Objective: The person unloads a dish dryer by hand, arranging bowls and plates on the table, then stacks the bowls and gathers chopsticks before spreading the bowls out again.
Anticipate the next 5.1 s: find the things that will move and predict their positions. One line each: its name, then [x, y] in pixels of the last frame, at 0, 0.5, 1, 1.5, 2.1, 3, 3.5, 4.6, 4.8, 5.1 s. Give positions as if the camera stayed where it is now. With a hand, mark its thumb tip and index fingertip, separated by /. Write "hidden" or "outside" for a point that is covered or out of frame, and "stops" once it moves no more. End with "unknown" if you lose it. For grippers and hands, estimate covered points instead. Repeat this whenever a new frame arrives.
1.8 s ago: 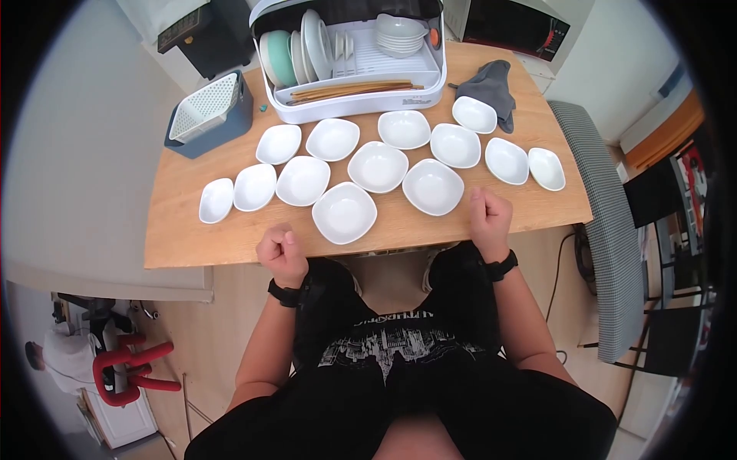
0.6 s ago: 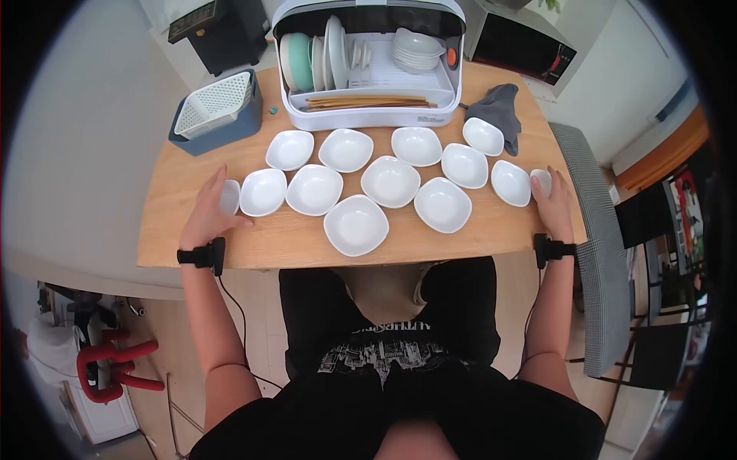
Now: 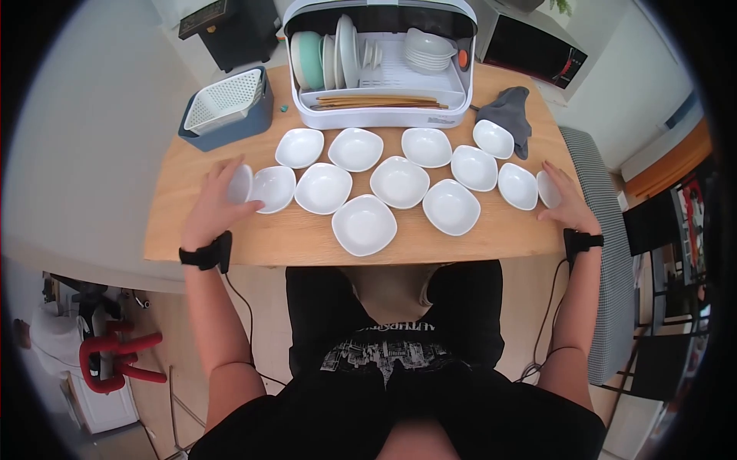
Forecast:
white square bowl: [236, 184] [271, 184] [287, 177] [332, 171] [323, 177] [314, 182] hidden hidden hidden hidden
white square bowl: [273, 189] [273, 188] [290, 181] hidden hidden hidden hidden hidden hidden hidden
white square bowl: [364, 224] [364, 224] [364, 224] [364, 224] [364, 224] [368, 228] [312, 172] [316, 182] stops
white square bowl: [451, 207] [451, 207] [451, 207] [451, 207] [451, 207] [447, 207] [403, 180] [401, 192] stops
white square bowl: [517, 186] [517, 186] [514, 184] [487, 158] hidden hidden hidden hidden hidden hidden
white square bowl: [549, 189] [538, 181] [516, 179] [489, 153] [473, 155] [477, 164] stops
left hand: [258, 206]/[238, 157] [290, 214]/[278, 156] [312, 199]/[291, 145] [356, 189]/[329, 138] [352, 194]/[328, 147] [387, 257]/[372, 195] [331, 191]/[308, 142] [338, 203]/[313, 161] [310, 182]/[286, 149] [280, 150]/[268, 148]
right hand: [541, 219]/[545, 165] [525, 213]/[529, 154] [508, 207]/[510, 155] [475, 177]/[484, 131] [452, 175]/[469, 135] [438, 243]/[434, 183] [387, 211]/[392, 156] [510, 133]/[514, 129] [514, 145]/[518, 160] [512, 145]/[515, 160]

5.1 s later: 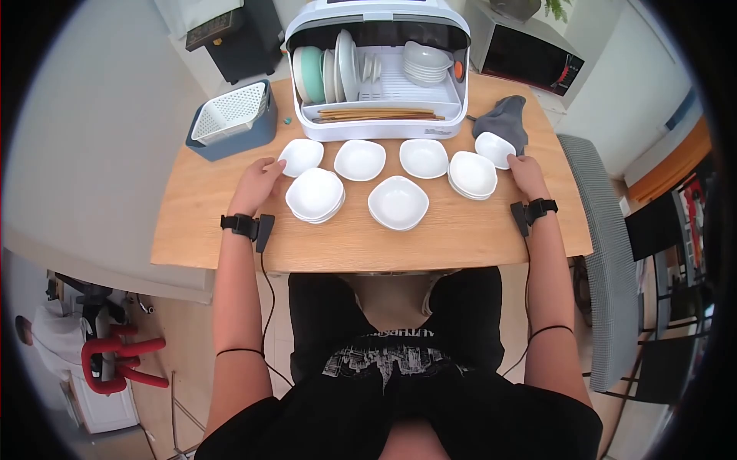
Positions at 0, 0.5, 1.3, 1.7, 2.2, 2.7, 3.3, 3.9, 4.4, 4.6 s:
white square bowl: [301, 156] [287, 151] [303, 189] [309, 191] [303, 196] [303, 196] [303, 196] [303, 196] hidden hidden
white square bowl: [359, 160] [359, 160] [359, 160] [359, 160] [359, 160] [359, 160] [359, 160] [325, 166] [315, 186] [314, 188]
white square bowl: [424, 158] [424, 158] [424, 158] [420, 157] [417, 149] [397, 198] stops
white square bowl: [495, 149] [492, 164] [473, 170] stops
left hand: [283, 161]/[272, 159] [272, 158]/[274, 161] [282, 188]/[285, 184] [291, 192]/[292, 189] [288, 216]/[275, 200] [286, 218]/[281, 202] [291, 220]/[291, 207] [280, 215]/[281, 224] [284, 215]/[278, 205] [287, 204]/[282, 194]
right hand: [509, 154]/[512, 168] [511, 167]/[514, 179] [497, 165]/[506, 176] [411, 162]/[436, 155] [399, 168]/[430, 140] [389, 223]/[392, 175] [372, 158]/[393, 159] [346, 159]/[362, 170] [336, 181]/[354, 187] [340, 177]/[361, 182]

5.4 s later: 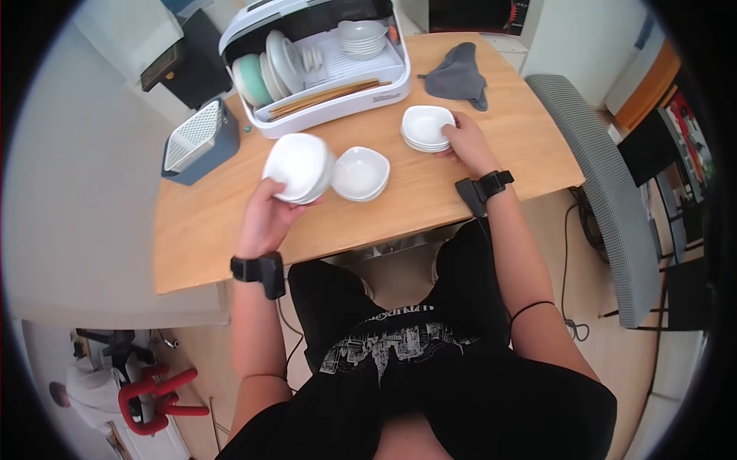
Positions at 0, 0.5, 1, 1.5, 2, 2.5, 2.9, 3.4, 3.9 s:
white square bowl: [296, 164] [340, 156] hidden hidden hidden hidden hidden hidden hidden
white square bowl: [428, 124] [401, 110] [352, 139] [351, 147] [349, 151] [343, 152] [320, 159] stops
white round bowl with tab: [363, 31] [363, 31] [363, 31] [363, 31] [363, 31] [360, 32] [368, 30] [345, 26] [414, 142]
left hand: [282, 181]/[293, 163] [324, 170]/[338, 153] [332, 164]/[349, 156] [317, 157]/[340, 156] [318, 152]/[344, 150] [329, 164]/[339, 153] [307, 174]/[320, 162] [308, 172]/[321, 162] [308, 174]/[326, 159]
right hand: [444, 124]/[442, 116] [425, 108]/[418, 94] [376, 130]/[364, 121] [369, 138]/[361, 131] [385, 82]/[380, 85] [358, 23]/[375, 31] [361, 34]/[365, 39] [349, 38]/[342, 35] [432, 138]/[417, 132]

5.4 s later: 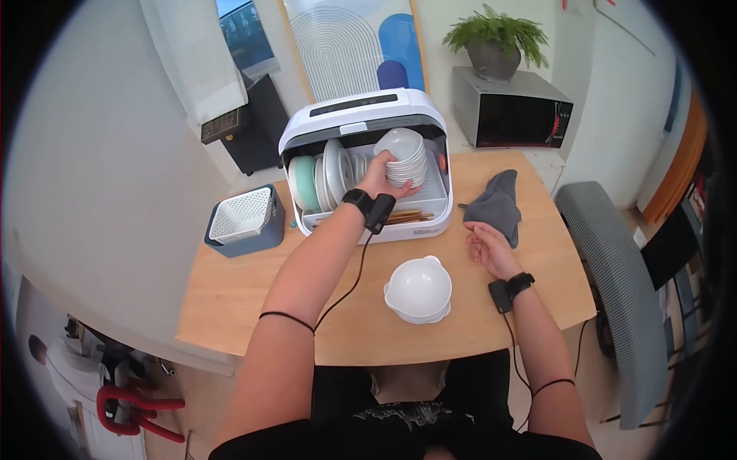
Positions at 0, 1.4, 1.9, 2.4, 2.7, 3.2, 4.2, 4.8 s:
white round bowl with tab: [419, 286] [419, 286] [420, 281] [370, 269] [377, 267] [369, 260] [313, 287] [319, 286]
white round bowl with tab: hidden hidden hidden hidden hidden [373, 265] [317, 290] [319, 288]
white round bowl with tab: hidden hidden hidden hidden hidden hidden [355, 282] [378, 255]
white round bowl with tab: hidden hidden hidden hidden hidden hidden [354, 285] [381, 256]
left hand: [397, 155]/[408, 156] [387, 263]/[380, 254] [405, 294]/[411, 273] [375, 283]/[361, 247] [393, 297]/[371, 242] [386, 288]/[368, 233] [329, 310]/[306, 267] [341, 314]/[314, 267]
right hand: [478, 226]/[466, 224] [478, 227]/[467, 223] [485, 224]/[474, 217] [484, 224]/[472, 218] [484, 225]/[473, 218] [482, 225]/[470, 219] [358, 310]/[350, 260] [381, 279]/[381, 222]

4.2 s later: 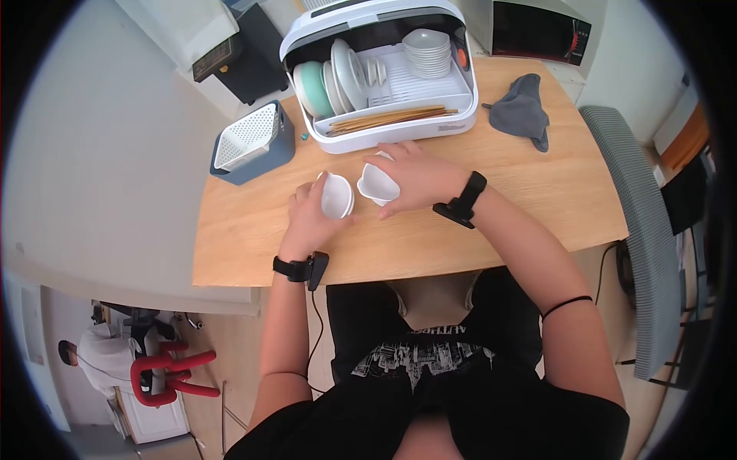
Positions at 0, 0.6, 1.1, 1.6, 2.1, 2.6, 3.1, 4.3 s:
white round bowl with tab: [333, 195] [339, 193] [344, 189] [390, 231] [391, 239] [378, 230] stops
white round bowl with tab: [381, 181] [408, 141] [480, 169] [461, 210] [439, 223] [433, 224] stops
white round bowl with tab: [380, 185] [409, 146] [478, 173] [485, 172] stops
white round bowl with tab: hidden [396, 176] [396, 176] [396, 176] [396, 176] [394, 169] [395, 167] [446, 205]
left hand: [352, 220]/[322, 175] [367, 223]/[331, 173] [370, 216]/[335, 167] [405, 268]/[397, 201] [409, 269]/[394, 216] [395, 263]/[373, 220] [359, 260]/[361, 246] [372, 264]/[376, 254]
right hand: [386, 214]/[372, 159] [411, 174]/[405, 110] [475, 195]/[479, 145] [462, 236]/[455, 176] [440, 254]/[435, 198] [420, 195]/[409, 186] [424, 188]/[416, 182] [458, 245]/[450, 236]

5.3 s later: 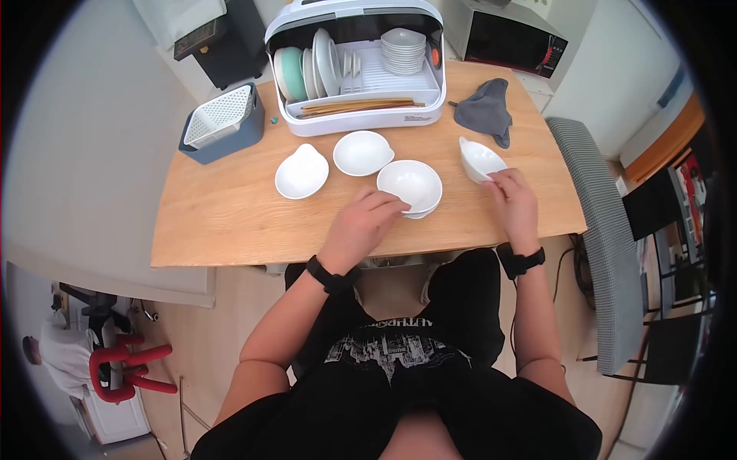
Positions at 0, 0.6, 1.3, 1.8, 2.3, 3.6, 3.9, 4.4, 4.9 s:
white round bowl with tab: [302, 172] [302, 172] [300, 164] [408, 189] [407, 182] hidden hidden hidden hidden
white round bowl with tab: [483, 161] [414, 183] [410, 182] hidden hidden hidden hidden hidden hidden
white round bowl with tab: [363, 153] [363, 153] [363, 153] [358, 151] [414, 136] [374, 102] [368, 54] stops
left hand: [397, 217]/[406, 207] [335, 211]/[336, 189] [296, 205]/[296, 196] [388, 222]/[396, 214] [386, 210]/[399, 201] [361, 120]/[369, 104] [363, 71]/[371, 66] [362, 61]/[369, 65] [366, 63]/[371, 65]
right hand: [487, 186]/[489, 179] [440, 212]/[439, 202] [419, 148]/[408, 144] [397, 149]/[385, 150] [453, 159]/[446, 151] [476, 160]/[468, 158] [476, 159]/[468, 156] [405, 40]/[400, 53] [400, 42]/[416, 64]

